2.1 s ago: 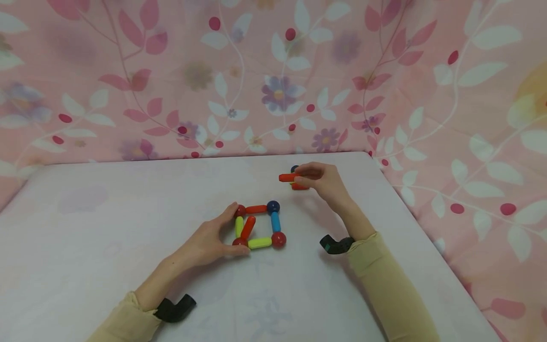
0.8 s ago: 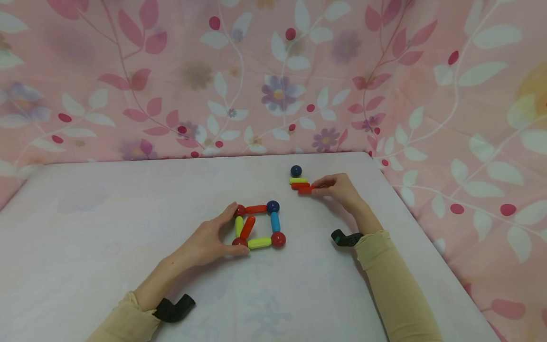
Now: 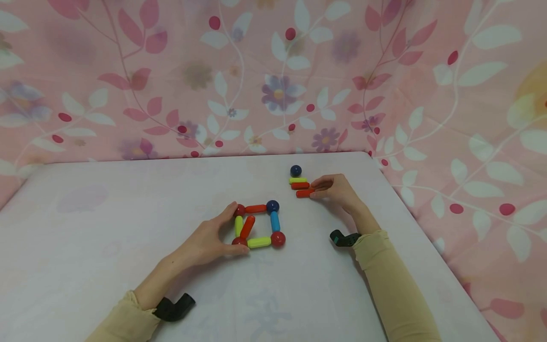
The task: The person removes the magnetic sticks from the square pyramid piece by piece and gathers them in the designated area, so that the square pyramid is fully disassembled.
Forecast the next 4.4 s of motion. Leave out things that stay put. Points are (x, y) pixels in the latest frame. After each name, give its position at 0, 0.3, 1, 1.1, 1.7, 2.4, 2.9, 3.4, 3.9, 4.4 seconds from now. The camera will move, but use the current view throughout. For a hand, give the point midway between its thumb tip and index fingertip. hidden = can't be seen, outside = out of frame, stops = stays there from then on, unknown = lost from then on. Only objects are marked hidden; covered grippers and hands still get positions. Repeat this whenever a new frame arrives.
red magnetic stick: (248, 227) (248, 227) (248, 227) (248, 227) (248, 227) (248, 227) (252, 230) (253, 231) (257, 227) (280, 200)
right hand: (309, 191) (309, 191) (283, 186) (275, 191) (248, 224) (244, 228) (250, 232) (251, 233) (255, 229) (278, 202)

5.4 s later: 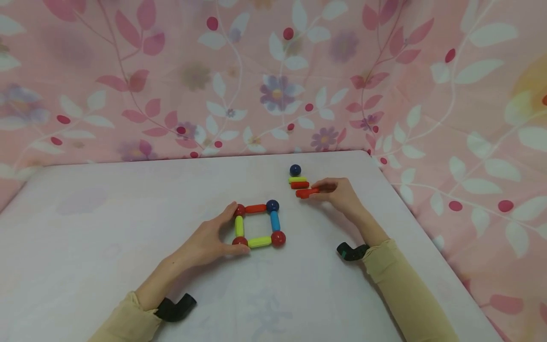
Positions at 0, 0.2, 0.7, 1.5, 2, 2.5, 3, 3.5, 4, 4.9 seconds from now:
right hand: (310, 192) (311, 194) (312, 199) (313, 198) (310, 193) (269, 191) (264, 207) (264, 208) (267, 205) (271, 199)

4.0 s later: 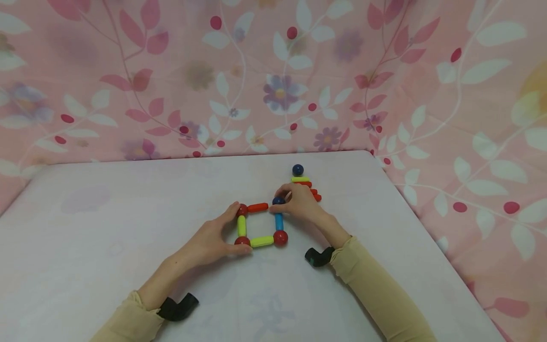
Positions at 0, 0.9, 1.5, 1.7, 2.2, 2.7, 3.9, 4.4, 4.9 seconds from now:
dark blue magnetic ball: (279, 203) (278, 198) (272, 172) stops
right hand: (270, 205) (273, 199) (267, 170) (265, 170) (266, 171) (268, 168) (278, 220) stops

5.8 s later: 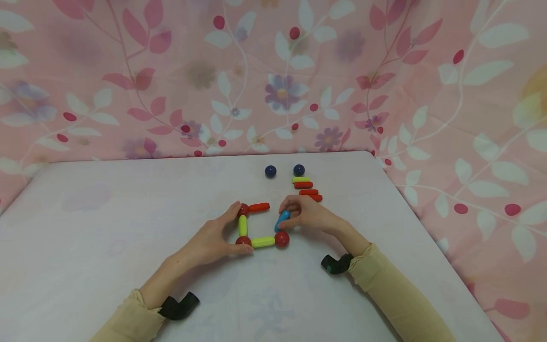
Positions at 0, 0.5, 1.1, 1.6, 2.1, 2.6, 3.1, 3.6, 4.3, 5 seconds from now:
light blue magnetic stick: (282, 221) (282, 218) (309, 199) (317, 204) (318, 206) (317, 206) (317, 205) stops
right hand: (277, 221) (278, 219) (306, 199) (319, 202) (321, 204) (320, 205) (321, 205) (322, 202) (282, 220) (273, 241)

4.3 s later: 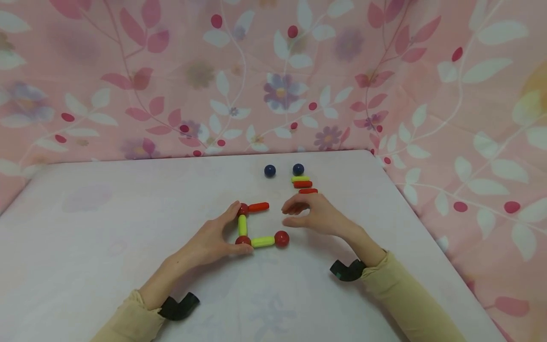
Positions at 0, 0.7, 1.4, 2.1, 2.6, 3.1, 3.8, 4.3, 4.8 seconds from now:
red magnetic ball: (281, 238) (281, 235) (283, 230) (282, 228) (280, 197) (256, 180) (249, 180) stops
right hand: (282, 219) (273, 241) (275, 235) (276, 231) (275, 196) (251, 177) (245, 177) (245, 179) (252, 176)

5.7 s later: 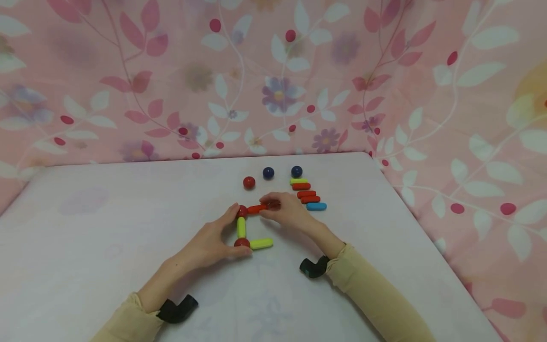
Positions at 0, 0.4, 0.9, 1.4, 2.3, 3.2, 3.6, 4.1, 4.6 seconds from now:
red magnetic stick: (257, 209) (257, 210) (258, 213) (258, 213) (259, 213) (305, 212) (313, 215) stops
right hand: (257, 209) (254, 213) (248, 215) (248, 214) (251, 213) (300, 214) (312, 215) (316, 215) (316, 213)

